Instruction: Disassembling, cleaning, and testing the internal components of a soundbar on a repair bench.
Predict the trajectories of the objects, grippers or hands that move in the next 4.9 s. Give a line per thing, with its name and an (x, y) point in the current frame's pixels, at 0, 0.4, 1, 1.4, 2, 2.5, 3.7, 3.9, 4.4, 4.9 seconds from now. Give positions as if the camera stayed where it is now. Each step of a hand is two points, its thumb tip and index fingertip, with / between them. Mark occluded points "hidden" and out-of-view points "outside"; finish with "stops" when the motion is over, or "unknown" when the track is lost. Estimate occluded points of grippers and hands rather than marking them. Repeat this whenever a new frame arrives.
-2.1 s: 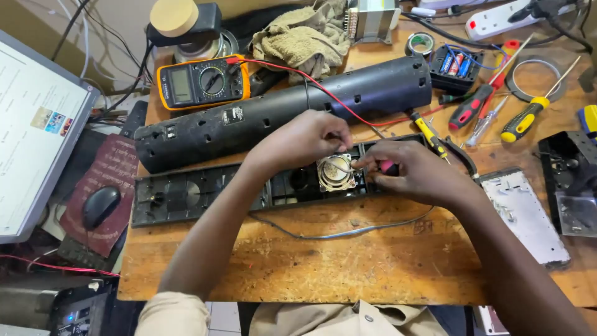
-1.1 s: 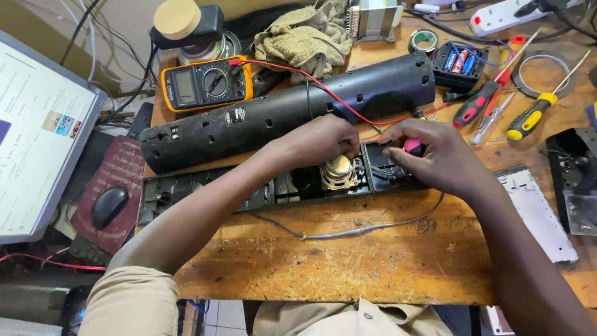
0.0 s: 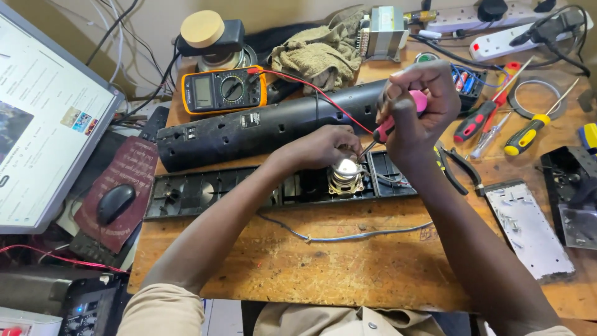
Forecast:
pink and black screwdriver: (390, 124) (388, 125) (387, 131) (384, 132) (387, 130) (377, 125) (357, 121) (356, 126) (359, 117) (361, 124)
left hand: (357, 161)/(360, 161) (356, 161)/(360, 162) (356, 158)/(359, 158) (356, 159)/(358, 159) (357, 160)/(359, 160) (358, 161)/(359, 163) (348, 161)/(362, 165) (357, 157)/(361, 162) (370, 161)/(357, 151) (359, 156)/(370, 156)
right hand: (400, 86)/(396, 85) (397, 87)/(393, 86) (386, 95)/(387, 90) (395, 94)/(395, 91) (395, 92)/(395, 90) (370, 87)/(368, 93) (355, 137)/(330, 107) (348, 135)/(323, 105) (346, 125)/(335, 92) (355, 120)/(351, 97)

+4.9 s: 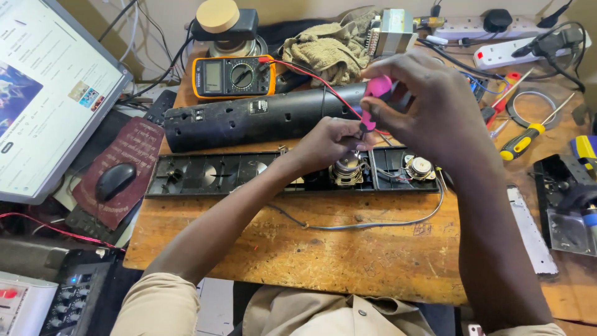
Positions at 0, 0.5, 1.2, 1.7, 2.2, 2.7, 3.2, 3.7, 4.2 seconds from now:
pink and black screwdriver: (370, 107) (370, 106) (387, 111) (381, 105) (376, 96) (378, 99) (378, 103) (375, 104) (377, 110)
left hand: (363, 145)/(373, 145) (363, 149)/(365, 148) (380, 148)/(368, 134) (362, 139)/(378, 130) (370, 138)/(375, 134) (369, 140)/(368, 145) (365, 144)/(374, 149) (363, 144)/(371, 151) (361, 148)/(372, 152)
right hand: (365, 103)/(363, 81) (374, 97)/(371, 87) (370, 83)/(413, 85) (370, 88)/(384, 78) (386, 97)/(372, 75) (378, 86)/(400, 74) (367, 88)/(389, 83) (365, 94)/(392, 78) (374, 95)/(382, 73)

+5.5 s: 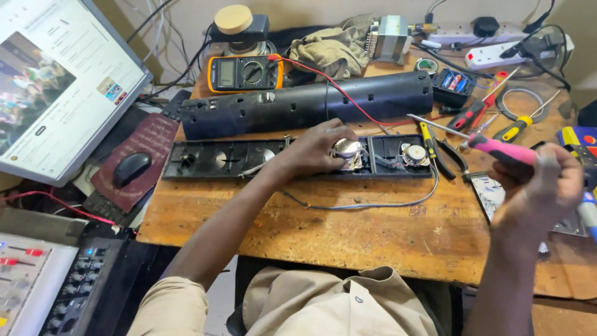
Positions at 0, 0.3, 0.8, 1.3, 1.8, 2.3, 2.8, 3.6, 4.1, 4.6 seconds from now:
pink and black screwdriver: (494, 147) (514, 183) (484, 185) (468, 180) (466, 188) stops
long black soundbar front housing: (298, 162) (298, 162) (298, 162) (298, 162) (298, 162) (298, 162) (298, 162) (307, 160) (314, 158) (311, 157)
silver speaker driver with square frame: (347, 152) (348, 154) (336, 160) (336, 160) (336, 160) (336, 160) (336, 160) (345, 159) stops
short grey speaker wire: (257, 168) (257, 168) (314, 131) (296, 143) (296, 151) (266, 155) (258, 153) (268, 156) (271, 156) (265, 163)
left hand: (345, 163)/(357, 144) (347, 164)/(353, 144) (295, 139)/(305, 132) (258, 174)/(261, 170) (243, 166)/(243, 164) (204, 158)/(210, 155) (148, 153)/(152, 146) (189, 165)/(187, 153) (162, 160)/(160, 156) (140, 160)/(162, 152)
right hand: (546, 151)/(547, 149) (565, 192)/(559, 193) (480, 205)/(492, 192) (458, 187)/(472, 177) (334, 165)/(330, 121) (319, 162)/(311, 145) (318, 154)/(311, 149) (337, 159)/(335, 147) (336, 163)/(334, 150) (330, 162)/(330, 152)

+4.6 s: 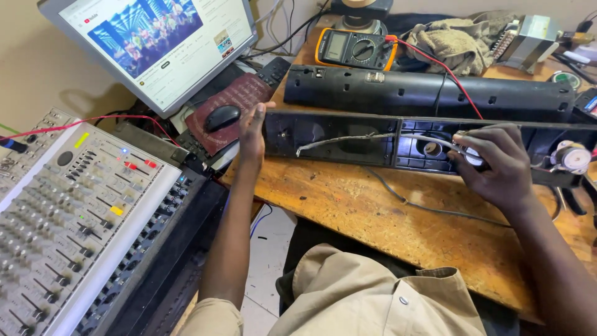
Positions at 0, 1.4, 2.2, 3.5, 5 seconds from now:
long black soundbar front housing: (415, 144) (405, 87) (411, 85) (433, 74) (443, 66)
silver speaker driver with square frame: (472, 152) (485, 38) (493, 34) (496, 35) (509, 37)
short grey speaker wire: (373, 136) (386, 87) (386, 90) hidden hidden
long-bristled brush with yellow handle: hidden hidden outside (458, 160) (445, 161)
left hand: (261, 105)/(275, 103) (285, 100)/(317, 106) (293, 104)/(317, 105) (288, 98)/(335, 97) (297, 100)/(322, 88)
right hand: (451, 150)/(456, 140) (566, 34)/(565, 26) outside (411, 121)/(405, 115) (422, 99)/(413, 94)

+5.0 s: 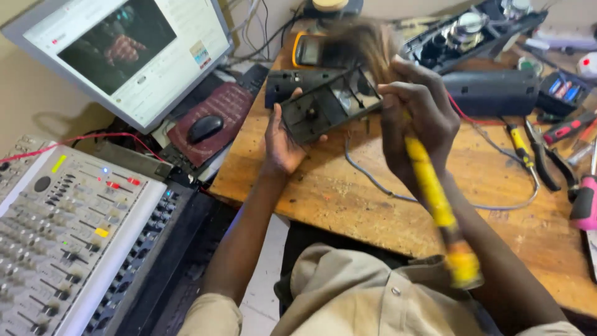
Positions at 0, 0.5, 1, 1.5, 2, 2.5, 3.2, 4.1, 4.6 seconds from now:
silver speaker driver with square frame: (468, 30) (467, 28) (471, 29) (469, 27) (469, 27) (468, 28) (470, 26) (484, 28) (487, 24)
short grey speaker wire: hidden hidden hidden (393, 70) (392, 71) (392, 72) (400, 64) (407, 70) hidden
long-bristled brush with yellow handle: (415, 149) (391, 132) (384, 133) (382, 135) (377, 130) (378, 124) (382, 133) (434, 129) (421, 128)
left hand: (277, 105)/(300, 91) (273, 102)/(299, 90) (272, 102)/(301, 90) (272, 104)/(302, 92) (267, 102)/(300, 90) (264, 97)/(301, 96) (273, 104)/(300, 97) (281, 105)/(304, 90) (283, 107)/(306, 91)
right hand: (391, 94)/(383, 90) (377, 103)/(377, 104) (365, 102)/(367, 103) (330, 132)/(328, 136) (354, 99)/(359, 101) (331, 120)/(324, 123) (325, 125)/(321, 128) (413, 103)/(415, 112) (399, 102)/(401, 107)

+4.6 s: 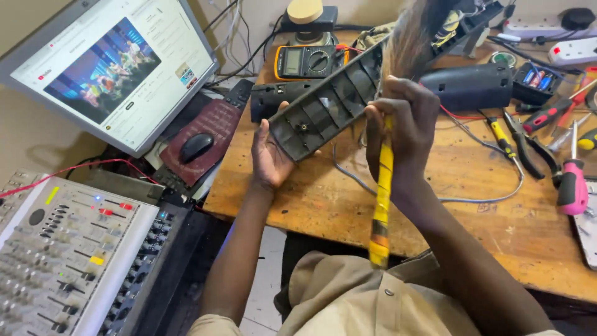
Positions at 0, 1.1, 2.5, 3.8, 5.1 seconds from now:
long black soundbar front housing: (381, 75) (383, 67) (390, 71) (395, 62) (406, 113)
silver speaker driver with square frame: (448, 24) (444, 20) (447, 24) (457, 17) hidden
long-bristled brush with yellow handle: (388, 131) (353, 162) (396, 143) (427, 109) (511, 109)
left hand: (262, 119)/(285, 102) (265, 123)/(285, 104) (264, 121)/(284, 102) (266, 119)/(286, 102) (315, 176)/(309, 132)
right hand: (364, 108)/(368, 111) (324, 168)/(319, 170) (351, 134)/(349, 147) (398, 99)/(389, 111) (490, 79)/(482, 85)

